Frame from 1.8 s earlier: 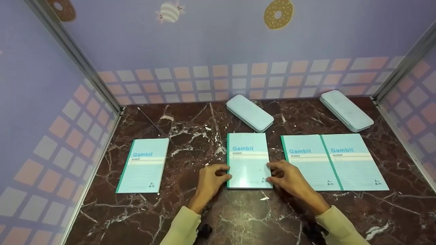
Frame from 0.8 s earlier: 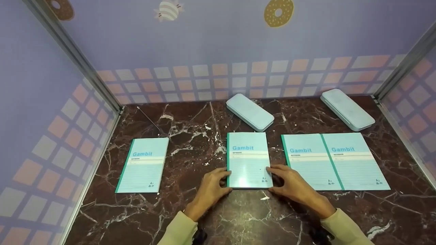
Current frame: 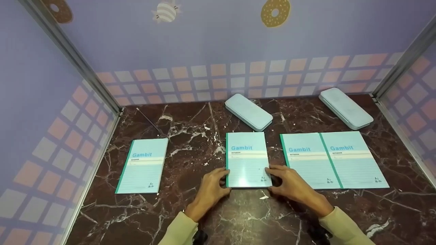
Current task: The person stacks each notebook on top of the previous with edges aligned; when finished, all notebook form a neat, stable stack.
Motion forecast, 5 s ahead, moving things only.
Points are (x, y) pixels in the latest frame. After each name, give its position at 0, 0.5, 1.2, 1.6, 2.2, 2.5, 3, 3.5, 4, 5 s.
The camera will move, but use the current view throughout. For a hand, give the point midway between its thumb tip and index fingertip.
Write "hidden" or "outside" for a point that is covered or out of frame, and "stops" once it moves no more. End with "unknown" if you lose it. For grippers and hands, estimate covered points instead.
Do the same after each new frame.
left hand: (227, 177) (229, 176) (228, 176) (231, 170) (249, 161) (259, 159) (273, 158) (282, 160) (287, 162) (289, 161)
right hand: (266, 175) (264, 175) (264, 175) (266, 172) (280, 158) (290, 153) (308, 150) (317, 152) (321, 156) (320, 160)

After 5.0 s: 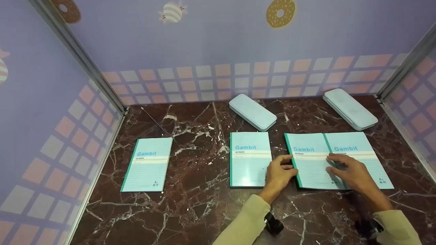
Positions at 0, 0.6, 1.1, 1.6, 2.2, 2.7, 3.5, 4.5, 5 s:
light blue Gambit notebook: (314, 161) (314, 160) (312, 159) (309, 157) (295, 151) (278, 152) (259, 156) (252, 157) (252, 158)
left hand: (293, 161) (294, 158) (291, 157) (287, 156) (272, 154) (255, 156) (236, 158) (231, 161) (230, 162)
right hand: (324, 160) (326, 158) (328, 156) (326, 154) (312, 151) (295, 150) (276, 153) (268, 155) (268, 158)

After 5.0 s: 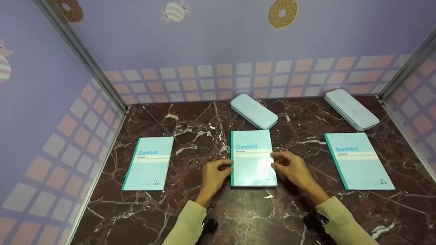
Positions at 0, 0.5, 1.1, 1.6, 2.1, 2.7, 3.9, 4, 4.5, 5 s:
left hand: (231, 162) (234, 168) (232, 175) (232, 174) (232, 175) (232, 174) (191, 157) (186, 156) (164, 154) (149, 150)
right hand: (269, 157) (270, 162) (270, 173) (271, 172) (271, 173) (270, 172) (236, 154) (231, 154) (212, 154) (193, 159)

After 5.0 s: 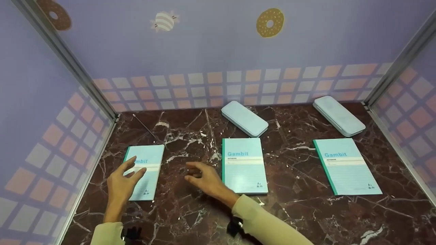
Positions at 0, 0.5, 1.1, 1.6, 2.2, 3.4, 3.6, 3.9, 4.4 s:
light blue Gambit notebook: (140, 171) (140, 171) (140, 172) (141, 172) (141, 173) (147, 171) (150, 168) (153, 166) (165, 163)
left hand: (138, 159) (124, 165) (120, 174) (119, 173) (116, 176) (122, 174) (125, 174) (130, 174) (141, 171)
right hand: (184, 168) (167, 174) (158, 177) (155, 179) (160, 175) (166, 174) (168, 172) (172, 169) (185, 167)

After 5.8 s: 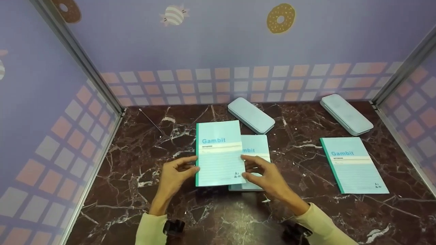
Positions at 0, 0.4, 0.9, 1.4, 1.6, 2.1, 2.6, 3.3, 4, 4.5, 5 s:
light blue Gambit notebook: (219, 152) (232, 152) (243, 154) (249, 157) (250, 157) stops
left hand: (196, 161) (210, 159) (222, 160) (228, 162) (229, 162) (230, 163) (230, 165) (231, 173) (229, 178) (229, 178) (229, 174)
right hand: (239, 163) (250, 164) (261, 165) (266, 167) (267, 168) (268, 168) (267, 171) (267, 175) stops

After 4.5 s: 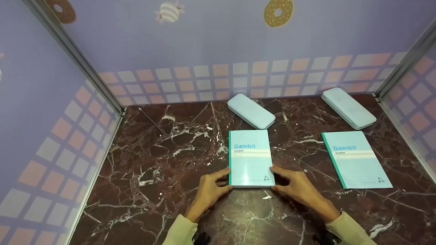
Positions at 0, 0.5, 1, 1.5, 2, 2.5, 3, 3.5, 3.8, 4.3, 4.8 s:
left hand: (229, 175) (230, 172) (236, 162) (256, 156) (279, 154) (300, 156) (312, 157) (319, 161) (324, 165) (334, 171) (329, 166)
right hand: (270, 174) (271, 173) (276, 167) (297, 157) (323, 151) (343, 150) (361, 154) (371, 160) (371, 161) (368, 163) (364, 163)

